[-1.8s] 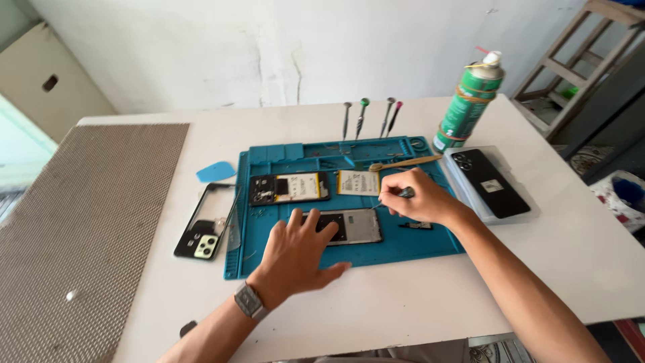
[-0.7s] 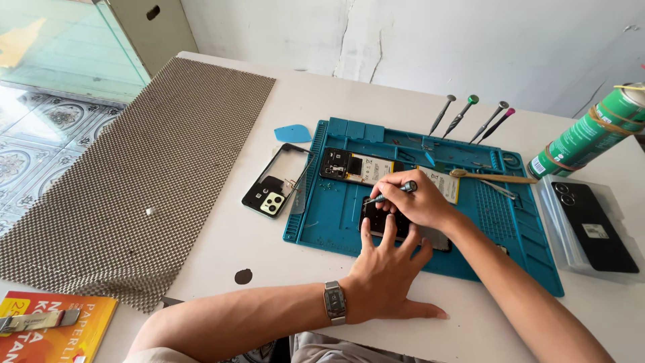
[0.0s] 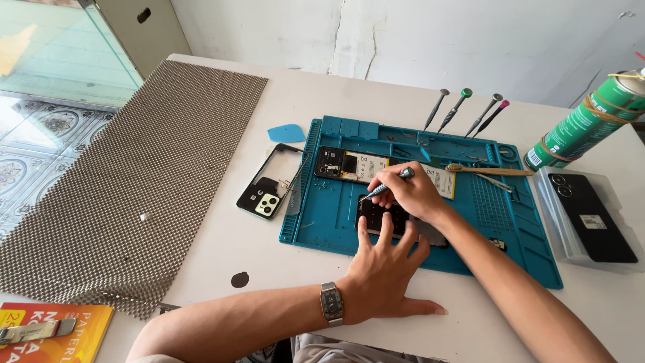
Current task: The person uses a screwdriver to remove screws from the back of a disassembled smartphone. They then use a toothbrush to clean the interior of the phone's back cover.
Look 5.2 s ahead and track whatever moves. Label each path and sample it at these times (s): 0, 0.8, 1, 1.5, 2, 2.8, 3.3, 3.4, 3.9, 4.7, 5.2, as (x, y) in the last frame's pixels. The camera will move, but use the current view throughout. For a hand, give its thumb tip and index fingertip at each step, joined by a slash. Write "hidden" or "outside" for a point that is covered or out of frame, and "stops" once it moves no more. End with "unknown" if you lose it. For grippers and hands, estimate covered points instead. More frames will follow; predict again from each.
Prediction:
teal and black precision screwdriver: (388, 185) (393, 187) (393, 189) (422, 197) (449, 203) (442, 207) (451, 205) (447, 206) (449, 206) (463, 215) (465, 214)
left hand: (439, 315)/(421, 240) (441, 323)/(423, 240) (440, 324)/(423, 239) (441, 324)/(423, 240) (441, 325)/(424, 242) (441, 326)/(424, 241) (443, 324)/(424, 239) (442, 324)/(425, 238) (441, 323)/(425, 239) (442, 323)/(426, 239) (389, 253)/(382, 196)
right hand: (382, 172)/(371, 189) (383, 180)/(376, 190) (381, 185)/(375, 192) (410, 194)/(403, 198) (439, 197)/(428, 203) (434, 199)/(424, 204) (443, 198)/(431, 202) (439, 198)/(427, 200) (439, 197)/(428, 204) (446, 205)/(451, 229) (450, 205)/(457, 237)

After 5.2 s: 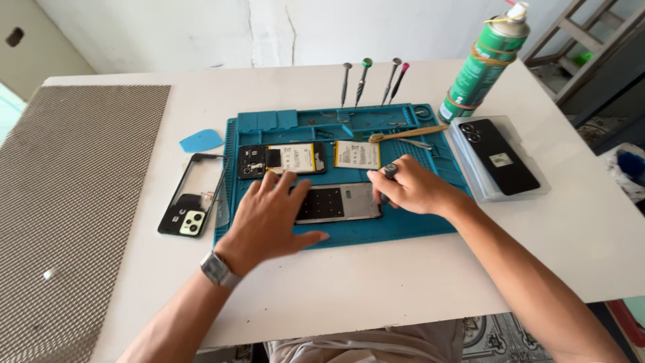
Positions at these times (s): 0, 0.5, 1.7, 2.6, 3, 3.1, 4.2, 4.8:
gray and black phone frame panel: (336, 203) (330, 206) (339, 189) (310, 162) (289, 132) (285, 128) (286, 170) (220, 144)
teal and black precision screwdriver: (386, 180) (383, 185) (374, 180) (422, 161) (427, 139) (420, 143) (377, 158) (310, 191)
wooden toothbrush: (408, 133) (408, 133) (408, 133) (408, 133) (401, 135) (403, 135) (345, 147) (293, 212)
left hand: (324, 238)/(306, 183) (294, 237)/(291, 189) (302, 214)/(309, 171) (279, 163)/(272, 136) (267, 157)/(279, 144) (265, 152)/(276, 142) (258, 156)/(302, 157) (188, 137)/(240, 128)
right hand: (370, 176)/(385, 204) (365, 178)/(378, 206) (344, 202)/(357, 166) (395, 136)/(392, 132) (417, 135)/(420, 126) (412, 140)/(413, 132) (373, 163)/(347, 147) (297, 202)/(293, 206)

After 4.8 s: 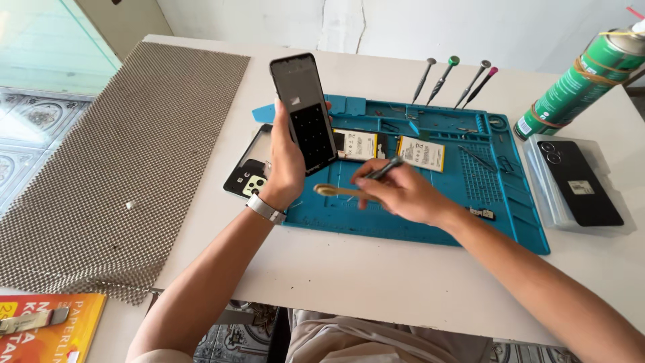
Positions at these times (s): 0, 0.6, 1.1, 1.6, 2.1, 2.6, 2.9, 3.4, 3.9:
gray and black phone frame panel: (304, 113) (315, 121) (333, 146) (355, 162) (358, 164) stops
teal and black precision screwdriver: (377, 175) (365, 175) (489, 144) (528, 177) (527, 180) (538, 176) stops
wooden toothbrush: (356, 193) (344, 197) (462, 163) (520, 193) (518, 193) (532, 190) (533, 192) (534, 189) (537, 188)
left hand: (279, 101)/(323, 102) (293, 105)/(334, 115) (321, 112)/(365, 130) (350, 130)/(391, 148) (354, 131)/(390, 149) stops
right hand: (362, 183)/(356, 187) (350, 187)/(349, 192) (464, 154)/(455, 162) (517, 173)/(508, 194) (519, 176)/(499, 194) (535, 170)/(507, 184) (534, 170)/(513, 188) (538, 169)/(514, 188) (542, 166)/(504, 177)

